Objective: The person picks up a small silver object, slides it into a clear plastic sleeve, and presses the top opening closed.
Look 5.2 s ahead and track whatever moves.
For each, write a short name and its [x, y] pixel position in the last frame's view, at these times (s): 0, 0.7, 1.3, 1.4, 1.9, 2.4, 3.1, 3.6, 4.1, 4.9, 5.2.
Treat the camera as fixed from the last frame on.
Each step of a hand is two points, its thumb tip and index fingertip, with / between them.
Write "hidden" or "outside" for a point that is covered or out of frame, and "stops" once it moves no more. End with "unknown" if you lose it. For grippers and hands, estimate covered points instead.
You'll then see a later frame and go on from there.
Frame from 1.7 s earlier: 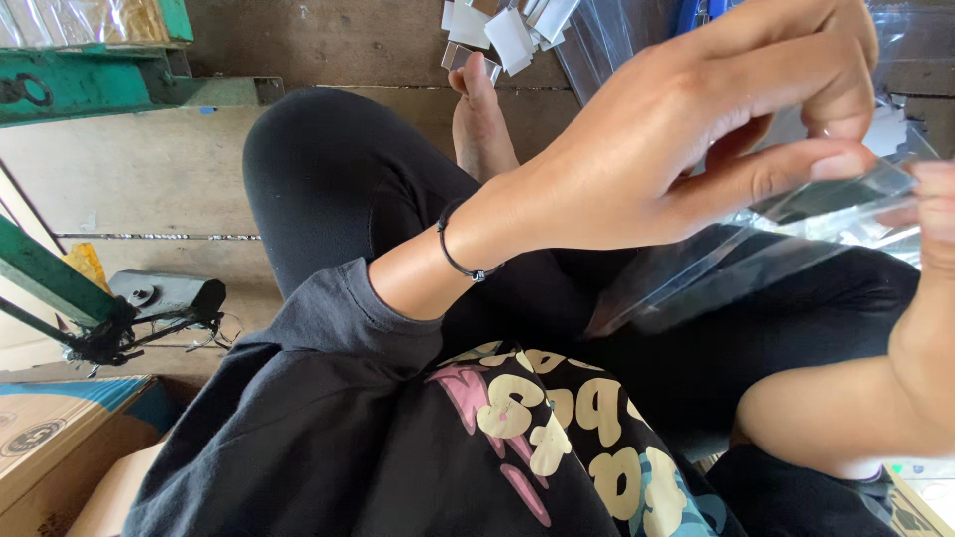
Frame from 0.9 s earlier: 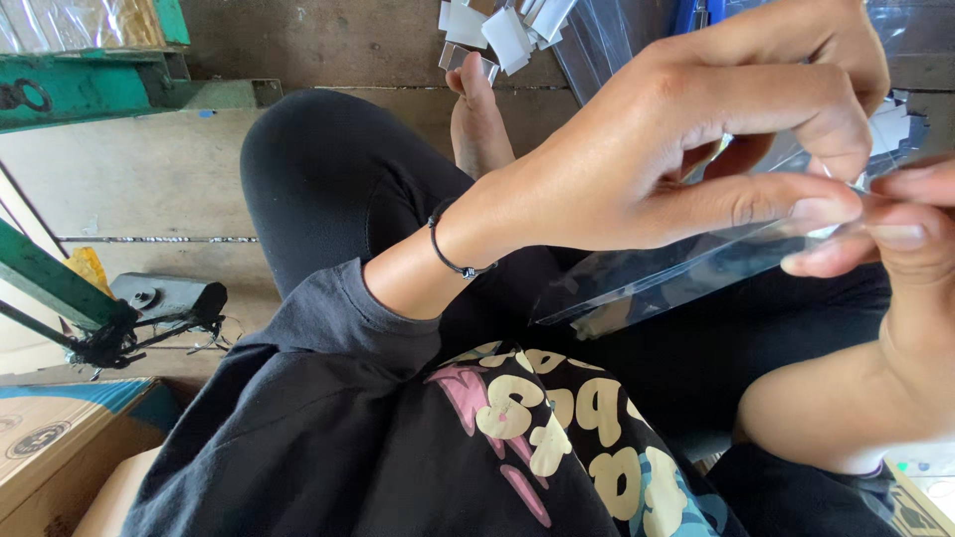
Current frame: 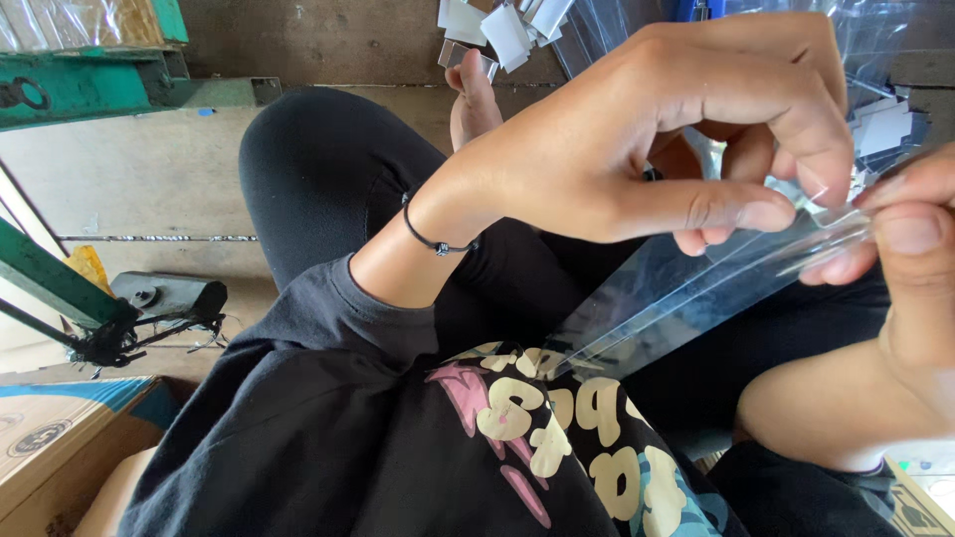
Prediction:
clear plastic sleeve with silver insert: [709, 291] [684, 277] [713, 232] [713, 233] [719, 245] [694, 249] [723, 416] outside outside outside outside
left hand: [802, 198]/[818, 195] [757, 176]/[762, 184] [774, 166]/[763, 163] [787, 170]/[767, 164] [782, 175]/[771, 173] [783, 164]/[768, 166] [873, 449]/[852, 456] outside outside outside outside
right hand: [915, 208]/[874, 200] [863, 207]/[838, 190] [873, 179]/[856, 160] [875, 177]/[860, 158] [881, 180]/[861, 160] [855, 177]/[842, 142] [893, 367]/[889, 342] outside outside outside/[875, 494] [895, 522]/[873, 486]

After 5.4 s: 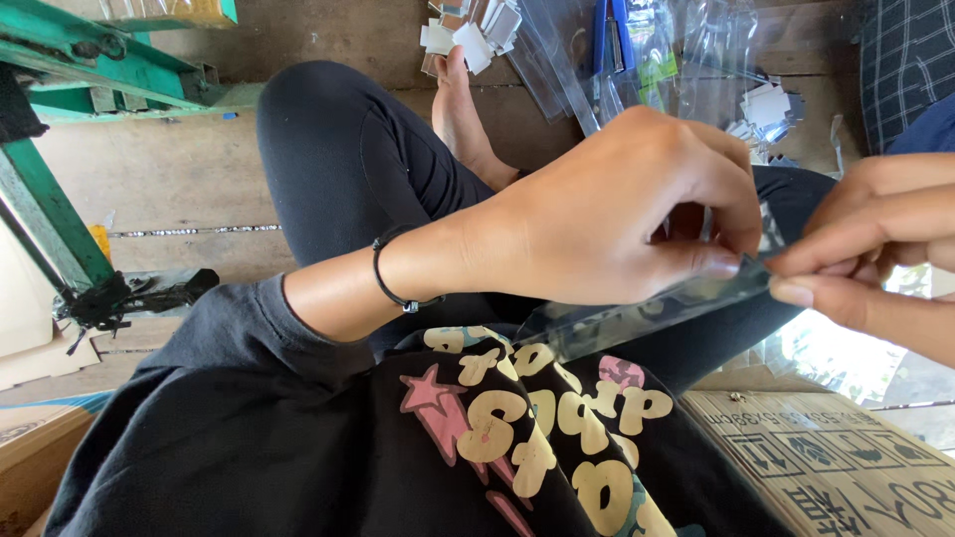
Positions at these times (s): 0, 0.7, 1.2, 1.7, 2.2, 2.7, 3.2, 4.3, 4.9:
clear plastic sleeve with silver insert: [654, 310] [669, 326] [626, 300] [633, 305] [622, 325] [619, 319] hidden [628, 288] [622, 311]
left hand: [736, 266]/[738, 270] [738, 266]/[727, 273] [700, 229]/[706, 233] [679, 233]/[729, 212] [665, 248]/[699, 239] [662, 240]/[688, 211] [576, 271]/[560, 268] [578, 311]/[578, 300] [645, 260]/[634, 266]
right hand: [795, 294]/[770, 269] [798, 292]/[792, 274] [751, 259]/[753, 262] [757, 260]/[753, 257] [706, 275]/[706, 282] [700, 260]/[707, 267] unknown

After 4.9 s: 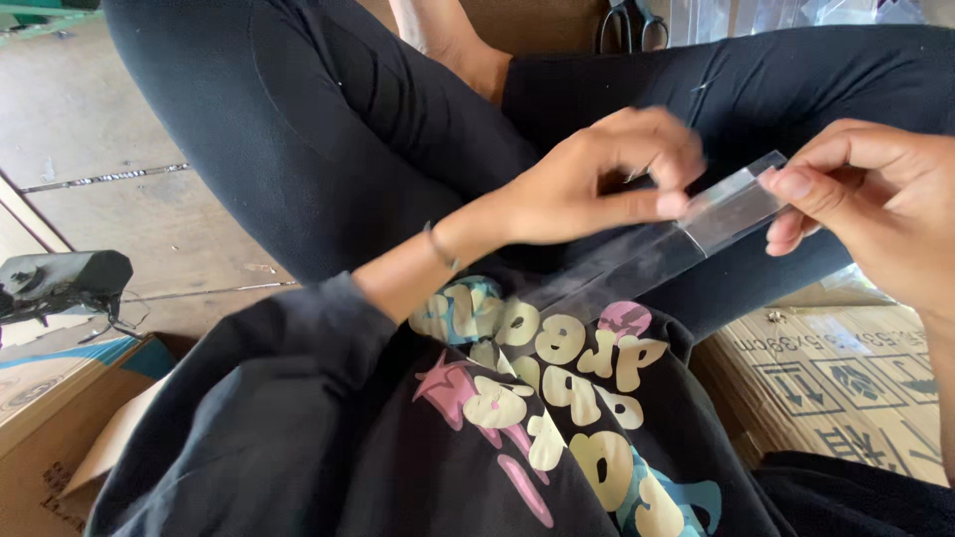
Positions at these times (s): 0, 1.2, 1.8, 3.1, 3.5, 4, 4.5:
clear plastic sleeve with silver insert: [649, 254] [623, 247] [585, 263] outside outside outside outside
left hand: [683, 210]/[666, 212] [686, 179]/[731, 130] [662, 176]/[680, 178] outside outside outside outside
right hand: [772, 174]/[772, 190] [746, 155]/[744, 177] [712, 195]/[722, 191] outside outside outside outside

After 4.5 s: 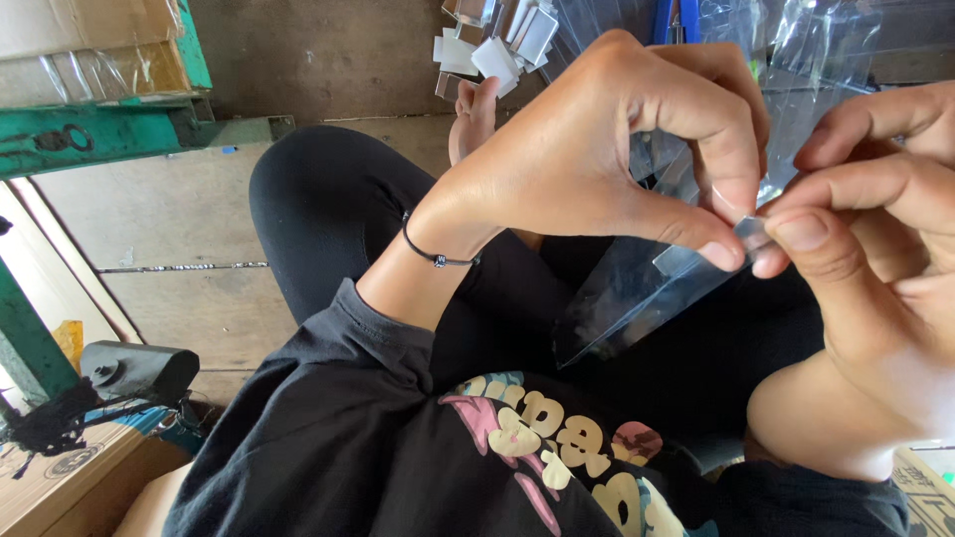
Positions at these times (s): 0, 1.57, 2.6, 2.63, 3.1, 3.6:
clear plastic sleeve with silver insert: [657, 283] hidden [721, 68] [728, 67] [733, 75] [749, 59]
right hand: [794, 214]/[783, 211] [781, 151]/[763, 151] [786, 114]/[842, 72] [803, 112]/[842, 69] [804, 134]/[870, 84] [857, 92]/[842, 137]

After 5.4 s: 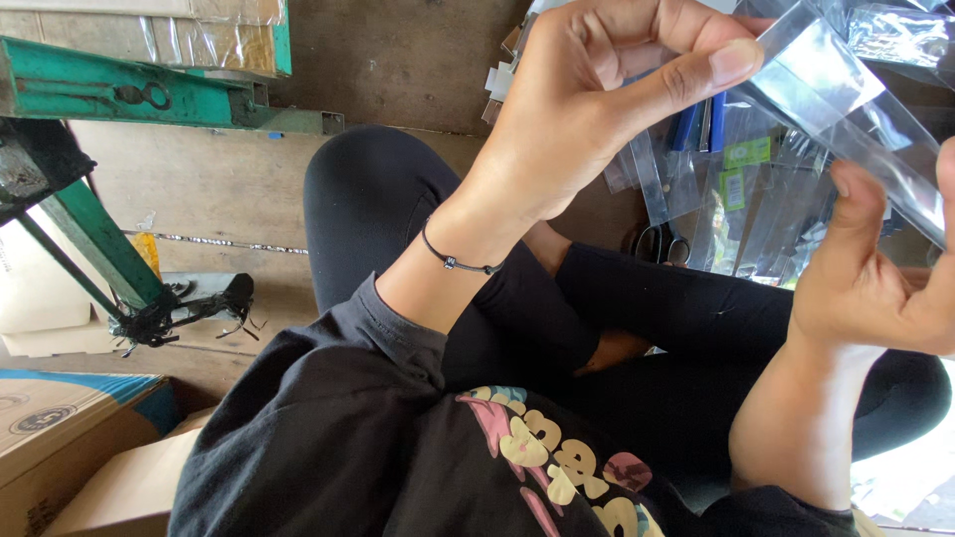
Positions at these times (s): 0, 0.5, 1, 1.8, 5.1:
clear plastic sleeve with silver insert: [851, 127] [849, 132] [780, 225] [708, 396] outside
left hand: [739, 60]/[755, 60] [737, 49]/[756, 47] [783, 173]/[785, 179] [792, 340]/[778, 324] unknown

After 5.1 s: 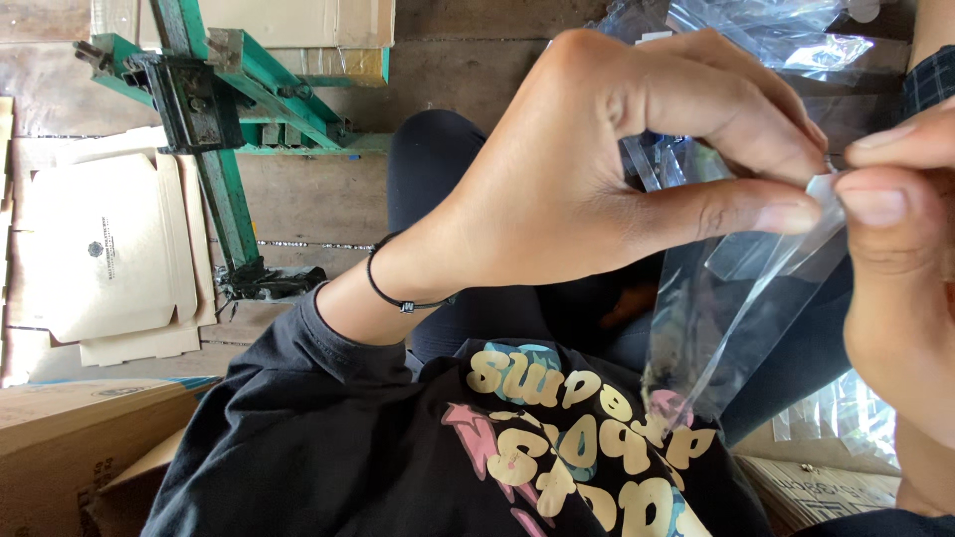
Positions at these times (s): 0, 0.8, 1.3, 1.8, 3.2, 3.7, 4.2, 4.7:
clear plastic sleeve with silver insert: [739, 298] [689, 284] [627, 317] [631, 296] [579, 286] [612, 285] [606, 216] [608, 204]
left hand: [809, 222]/[818, 192] [702, 208]/[703, 189] [631, 236]/[630, 231] [630, 223]/[631, 216] [634, 268]/[687, 253] [563, 214]/[541, 174] [607, 248]/[596, 231] [575, 193]/[566, 171]
right hand: [879, 169]/[863, 149] [707, 195]/[721, 185] [653, 256]/[638, 255] [645, 244]/[640, 249] [688, 300]/[688, 311] [735, 291]/[725, 307] [723, 254]/[718, 267] [711, 255]/[703, 273]

